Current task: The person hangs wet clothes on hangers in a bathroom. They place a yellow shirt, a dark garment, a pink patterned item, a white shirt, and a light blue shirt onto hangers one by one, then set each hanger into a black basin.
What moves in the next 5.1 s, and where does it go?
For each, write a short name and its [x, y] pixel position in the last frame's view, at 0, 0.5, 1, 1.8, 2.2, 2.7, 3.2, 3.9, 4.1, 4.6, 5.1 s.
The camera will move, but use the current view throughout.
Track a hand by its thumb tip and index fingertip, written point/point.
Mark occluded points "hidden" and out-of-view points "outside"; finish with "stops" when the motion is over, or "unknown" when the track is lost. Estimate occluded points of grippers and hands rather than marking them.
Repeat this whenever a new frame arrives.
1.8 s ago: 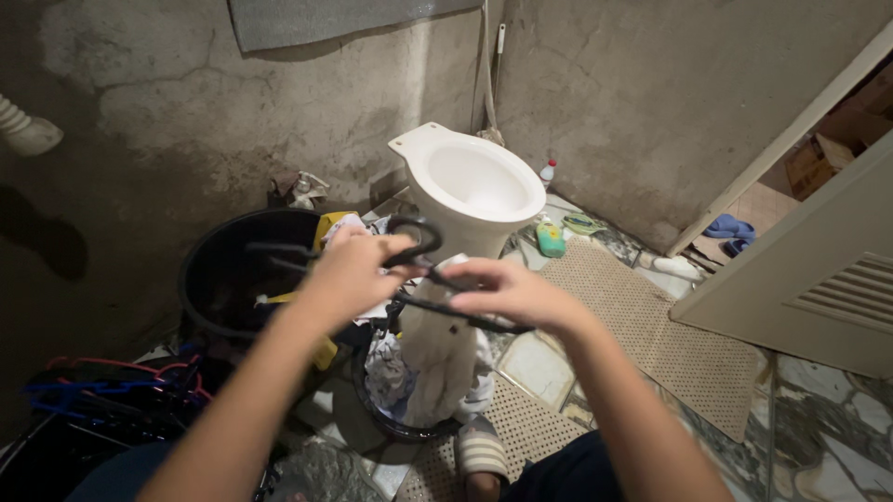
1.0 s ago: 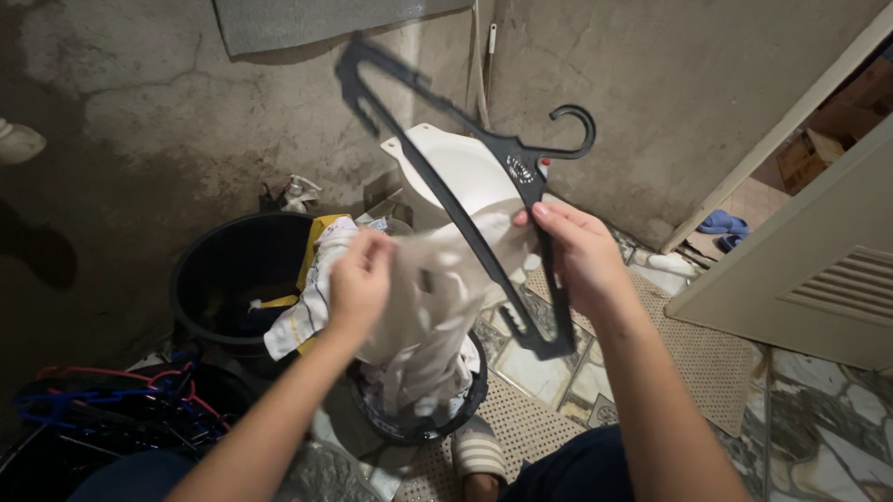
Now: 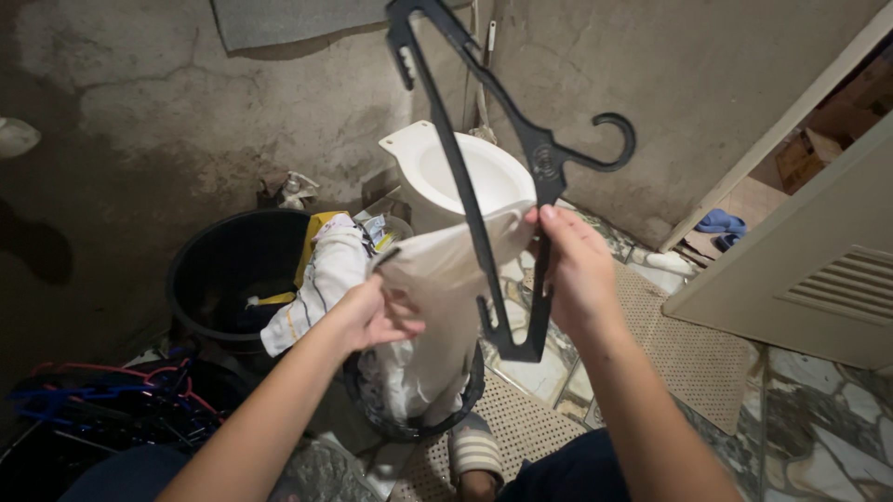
wide black plastic hanger: [540, 160] [540, 201] [484, 251] [421, 199] [387, 177] [418, 235] [405, 208] [414, 222] [420, 243] [453, 235] [527, 194]
white shirt: [435, 314] [416, 321] [382, 343] [366, 324] [363, 321] [388, 325] [384, 317] [392, 327] [396, 335] [394, 329] [439, 307]
left hand: [385, 278]/[408, 294] [363, 249]/[374, 248] [362, 242]/[357, 256] [369, 243]/[361, 240] [326, 218]/[333, 208] [351, 253]/[349, 240] [335, 230]/[332, 216] [348, 240]/[346, 230] [360, 254]/[360, 246] [310, 219]/[311, 221] [358, 276]/[324, 226]
right hand: [551, 211]/[531, 219] [550, 229]/[540, 233] [509, 263]/[516, 255] [430, 311]/[440, 280] [442, 304]/[441, 319] [502, 255]/[500, 243] [495, 237]/[498, 217] [493, 245]/[493, 228] [489, 251]/[485, 242] [482, 274]/[491, 241] [560, 233]/[558, 213]

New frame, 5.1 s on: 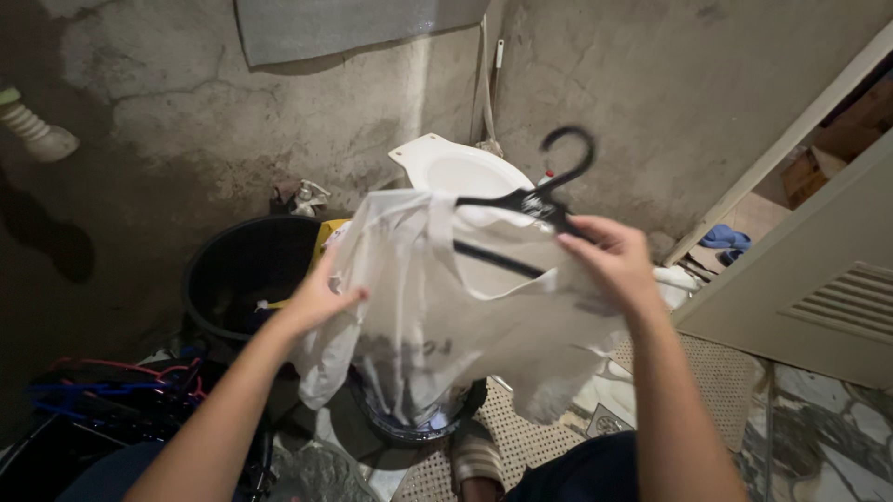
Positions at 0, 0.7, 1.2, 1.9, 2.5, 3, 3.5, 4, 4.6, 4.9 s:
wide black plastic hanger: [533, 205] [526, 160] [509, 146] [379, 194] [399, 272] [386, 280] stops
white shirt: [446, 314] [444, 251] [420, 248] [315, 243] [339, 290] [330, 296] stops
small dark cloth: hidden hidden hidden hidden [423, 288] [426, 311] [435, 293] [454, 210] [414, 368] [400, 382]
light blue shirt: hidden [422, 394] [422, 394] [422, 394] [422, 394] [422, 394] [422, 394] [422, 394] [427, 380] [430, 374]
left hand: [369, 283]/[336, 234] [503, 344]/[450, 325] [360, 239]/[359, 231] [267, 248]/[242, 230] [365, 263]/[371, 249] [417, 275]/[416, 274] [425, 284]/[426, 273] [436, 256]/[435, 249] [398, 375]/[400, 354] [399, 382]/[389, 359]
right hand: [565, 243]/[563, 224] [536, 213]/[537, 189] [514, 196]/[511, 182] [377, 231]/[390, 219] [412, 299]/[411, 309] [433, 321]/[433, 316] [440, 287]/[440, 286] [507, 167]/[494, 158] [425, 361]/[423, 345] [425, 373]/[418, 372]

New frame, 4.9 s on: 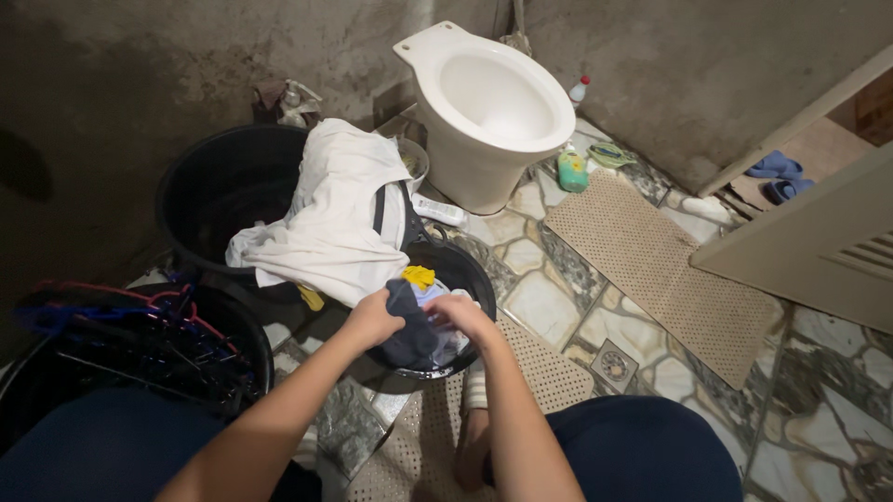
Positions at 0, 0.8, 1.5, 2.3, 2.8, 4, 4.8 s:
small dark cloth: [407, 323] [408, 296] hidden hidden [417, 403] [417, 403] hidden
light blue shirt: [438, 310] [483, 289] [495, 231] [415, 240] [456, 222] [425, 285] [384, 319]
left hand: [406, 322]/[394, 295] [415, 274]/[414, 266] [449, 258]/[436, 228] [362, 49]/[412, 57] [374, 44]/[413, 48] [381, 170]/[391, 154] [312, 231]/[310, 226]
right hand: [434, 312]/[426, 309] [522, 161]/[511, 176] [722, 42]/[721, 2] [441, 286]/[467, 208] [547, 205]/[525, 208] [502, 212]/[499, 226] [346, 255]/[348, 238]

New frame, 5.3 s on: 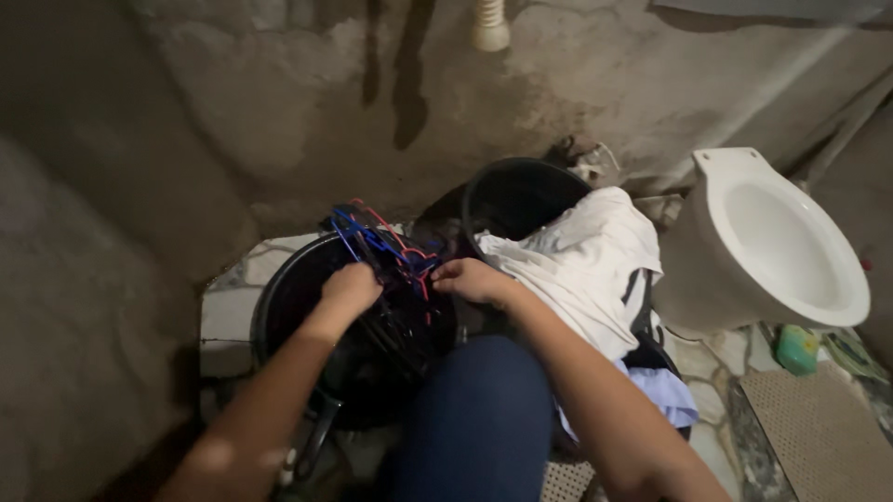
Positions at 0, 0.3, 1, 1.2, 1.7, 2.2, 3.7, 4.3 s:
light blue shirt: [656, 397] [656, 397] [656, 397] [656, 397] [656, 397] [656, 397] [735, 447] [731, 421]
thin black hanger: hidden hidden hidden hidden [425, 325] [447, 298] [811, 386] [860, 392]
left hand: [378, 285]/[370, 284] [386, 287]/[379, 294] [338, 250]/[345, 256] [346, 269]/[353, 273] [387, 282]/[381, 278] [376, 272]/[366, 269] [667, 449]/[683, 384] [718, 323]/[725, 332]
right hand: [440, 287]/[437, 280] [442, 308]/[438, 296] [444, 325]/[447, 310] [441, 326]/[433, 313] [443, 326]/[439, 323] [475, 308]/[474, 308] [757, 395]/[770, 401] [765, 412]/[809, 394]

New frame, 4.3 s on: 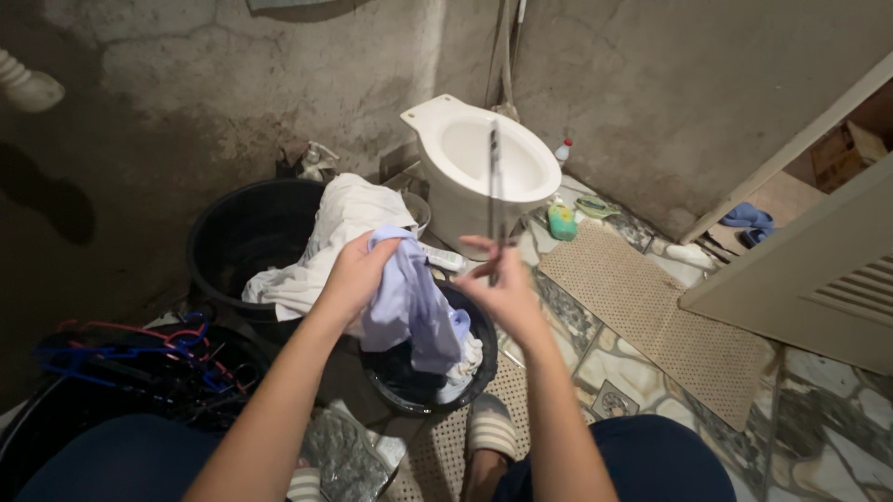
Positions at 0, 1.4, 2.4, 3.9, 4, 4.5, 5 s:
light blue shirt: [412, 304] [393, 292] [436, 306] [384, 295] [385, 296] [402, 285] [384, 287]
thin black hanger: [495, 230] [485, 261] [557, 215] [503, 238] [503, 247] [455, 244] [494, 253]
left hand: [396, 236]/[410, 239] [368, 224]/[374, 213] [399, 256]/[418, 261] [323, 209]/[363, 212] [323, 212]/[364, 217] [409, 222]/[413, 186] [360, 206]/[364, 180]
right hand: [459, 279]/[475, 250] [510, 271]/[505, 273] [501, 253]/[518, 236] [525, 252]/[523, 239] [531, 255]/[526, 239] [470, 254]/[469, 241] [517, 255]/[516, 243]

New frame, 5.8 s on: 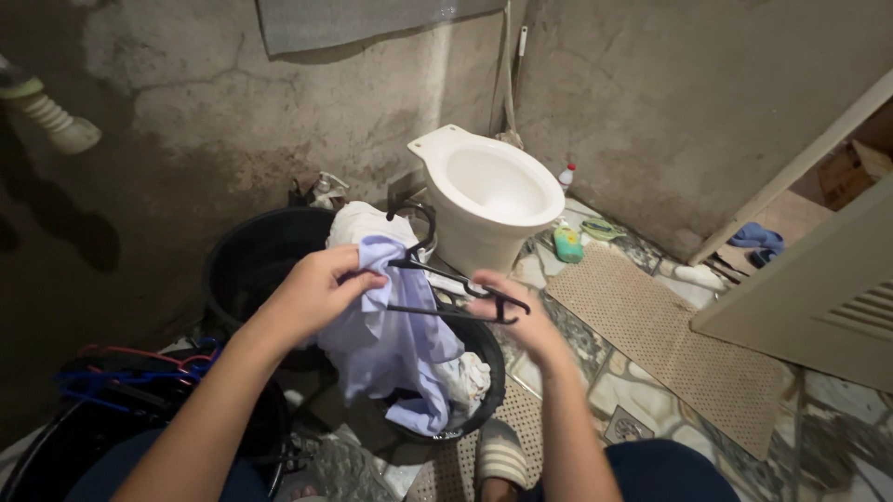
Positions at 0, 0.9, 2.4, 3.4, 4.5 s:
light blue shirt: [391, 335] [400, 350] [398, 358] [416, 334] [415, 341]
thin black hanger: [419, 271] [413, 298] [416, 299] [432, 268] [447, 279]
left hand: [377, 285]/[377, 281] [382, 307]/[378, 300] [362, 286]/[360, 277] [419, 307]/[420, 309] [398, 305]/[393, 299]
right hand: [475, 304]/[472, 279] [452, 286]/[454, 291] [441, 316]/[444, 308] [449, 296]/[445, 296] [452, 305]/[457, 299]

